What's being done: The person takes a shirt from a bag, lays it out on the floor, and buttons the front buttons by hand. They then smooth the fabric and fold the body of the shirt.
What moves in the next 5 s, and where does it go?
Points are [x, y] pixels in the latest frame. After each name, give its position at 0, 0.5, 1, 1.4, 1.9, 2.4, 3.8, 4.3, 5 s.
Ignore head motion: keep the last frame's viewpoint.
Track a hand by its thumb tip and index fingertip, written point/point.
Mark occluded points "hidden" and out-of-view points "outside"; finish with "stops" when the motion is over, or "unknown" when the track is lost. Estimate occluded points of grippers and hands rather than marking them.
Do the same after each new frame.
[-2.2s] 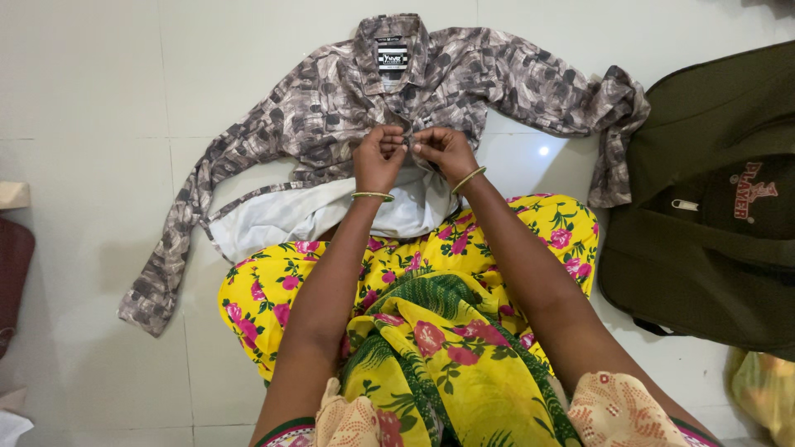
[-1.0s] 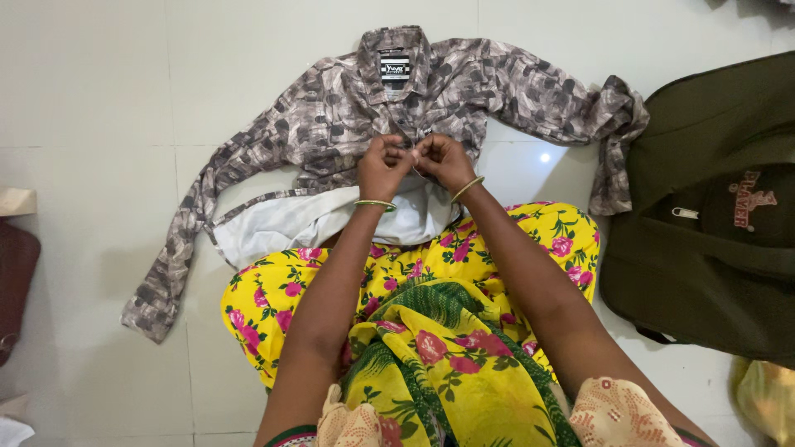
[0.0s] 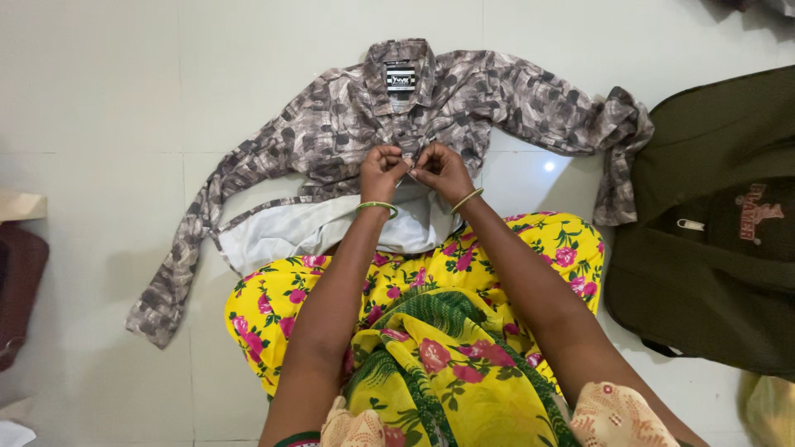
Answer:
grey patterned long-sleeved shirt: [399, 139] [398, 139] [397, 137] [396, 136] [393, 139] [402, 145] [406, 165] [410, 165] [406, 159]
left hand: [408, 161]/[398, 151] [407, 159]/[397, 149] [404, 157]/[394, 148] [405, 158]/[396, 147] [405, 160]/[398, 148] [394, 155]/[384, 139] [350, 173]/[349, 165] [373, 184]/[376, 179] [391, 196]/[386, 188]
right hand: [413, 174]/[422, 165] [412, 175]/[421, 168] [411, 172]/[419, 166] [415, 166]/[417, 156] [417, 166]/[417, 161] [434, 153]/[435, 145] [463, 177]/[466, 168] [454, 193]/[450, 190] [449, 191]/[451, 182]

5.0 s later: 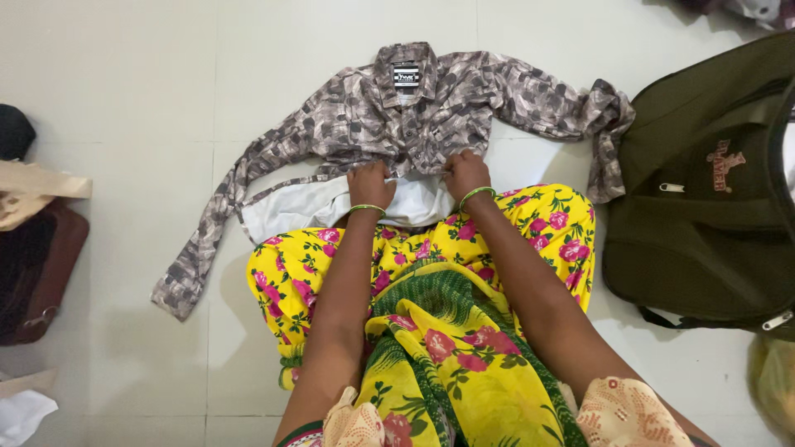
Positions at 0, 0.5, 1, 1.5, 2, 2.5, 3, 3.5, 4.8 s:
left hand: [389, 181]/[384, 173] [384, 176]/[384, 171] [382, 160]/[378, 157] [385, 168]/[382, 158] [418, 175]/[412, 166] [423, 179]/[416, 172] [422, 177]/[419, 171] [423, 178]/[419, 173] [420, 178]/[412, 175]
right hand: [445, 176]/[448, 167] [444, 167]/[448, 162] [445, 163]/[445, 164] [441, 167]/[439, 167] [440, 173]/[440, 165] [436, 177]/[434, 171] [435, 177]/[433, 171] [438, 176]/[432, 171] [427, 186]/[426, 174]

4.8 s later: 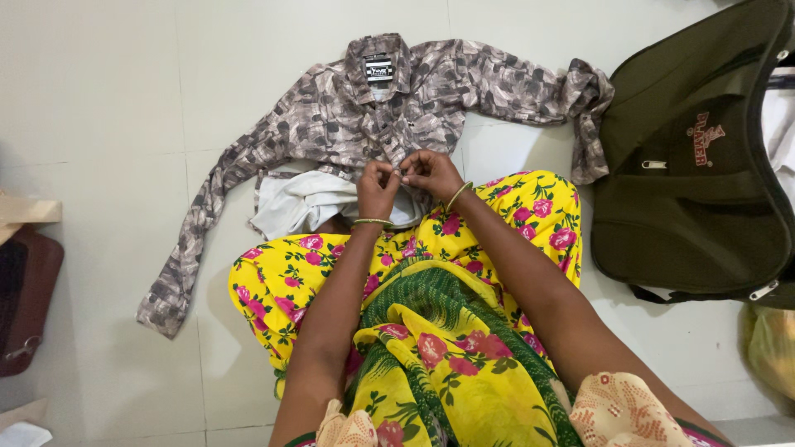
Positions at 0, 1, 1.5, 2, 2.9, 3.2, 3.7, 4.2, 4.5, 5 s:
grey patterned long-sleeved shirt: [381, 140] [380, 141] [380, 141] [379, 141] [378, 140] [378, 140] [378, 140] [373, 126] stops
left hand: [398, 172]/[390, 170] [395, 179]/[379, 167] [395, 180]/[381, 168] [395, 178]/[381, 166] [398, 177]/[385, 162] [399, 184]/[390, 164] [392, 194]/[388, 181] [367, 172]/[368, 163] [358, 166]/[355, 154] [333, 160]/[324, 149]
right hand: [406, 180]/[404, 168] [402, 184]/[399, 175] [402, 187]/[403, 179] [403, 183]/[403, 176] [404, 172]/[401, 168] [413, 160]/[410, 151] [412, 173]/[397, 162] [419, 141]/[405, 120] [425, 119]/[419, 92] [448, 149]/[458, 134]

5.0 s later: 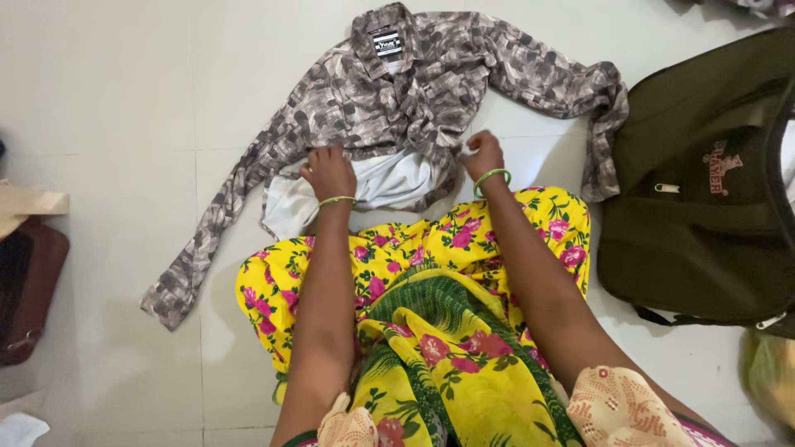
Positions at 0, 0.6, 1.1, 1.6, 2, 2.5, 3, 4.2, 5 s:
grey patterned long-sleeved shirt: [388, 124] [393, 126] [402, 125] stops
left hand: [347, 160]/[338, 149] [325, 171]/[323, 165] [324, 122]/[312, 118] [392, 225]/[397, 211] [400, 194]/[402, 190] [412, 197]/[411, 189] [411, 193]/[409, 187] [420, 179]/[415, 169] [424, 181]/[420, 169]
right hand: [461, 155]/[472, 141] [460, 160]/[465, 158] [484, 102]/[492, 97] [456, 188]/[459, 184] [448, 182]/[455, 179] [438, 199]/[448, 177] [440, 197]/[452, 177] [444, 177]/[451, 169] [434, 181]/[432, 173]

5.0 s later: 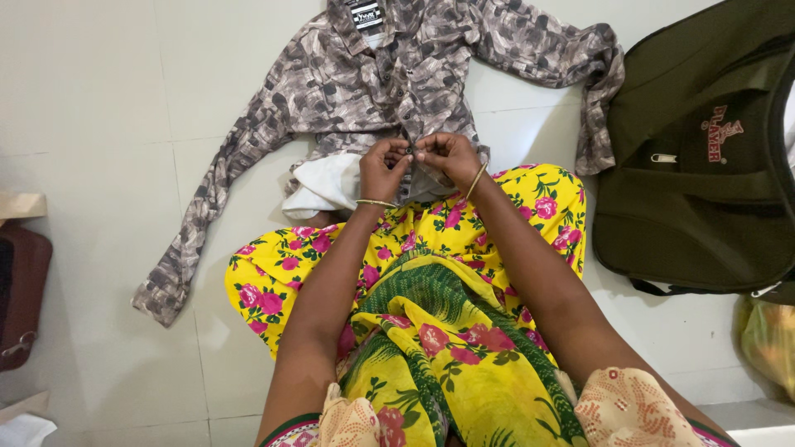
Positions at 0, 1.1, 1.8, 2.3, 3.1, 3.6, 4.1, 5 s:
right hand: [419, 156]/[417, 149] [425, 150]/[419, 146] [421, 156]/[420, 148] [422, 160]/[421, 153] [425, 158]/[426, 150] [436, 141]/[438, 138] [422, 155]/[424, 148] [423, 155]/[422, 151]

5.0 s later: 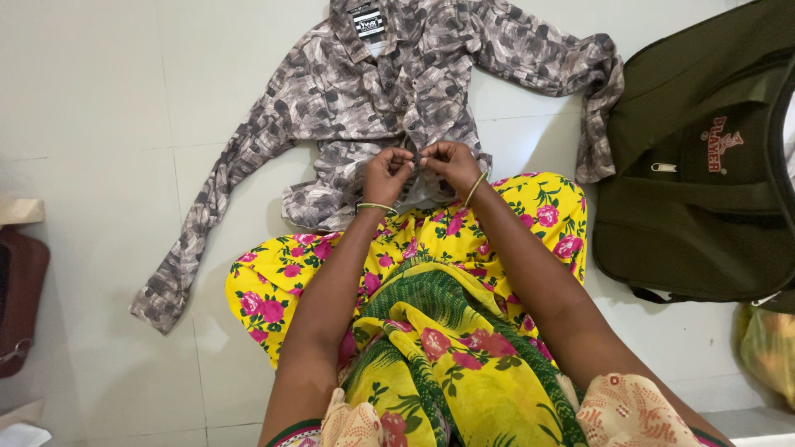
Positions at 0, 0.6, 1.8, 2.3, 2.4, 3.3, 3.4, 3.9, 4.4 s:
left hand: [412, 165]/[410, 158] [411, 164]/[409, 157] [410, 167]/[408, 160] [411, 162]/[407, 162] [411, 161]/[405, 161] [410, 160]/[396, 152] [409, 159]/[397, 151] [394, 147]/[392, 141] [391, 142]/[383, 130]
right hand: [423, 162]/[422, 157] [423, 161]/[422, 157] [421, 166]/[422, 162] [417, 170]/[421, 164] [418, 171]/[421, 164] [420, 158]/[420, 158] [421, 157]/[420, 158] [423, 158]/[419, 150] [416, 183]/[417, 175]

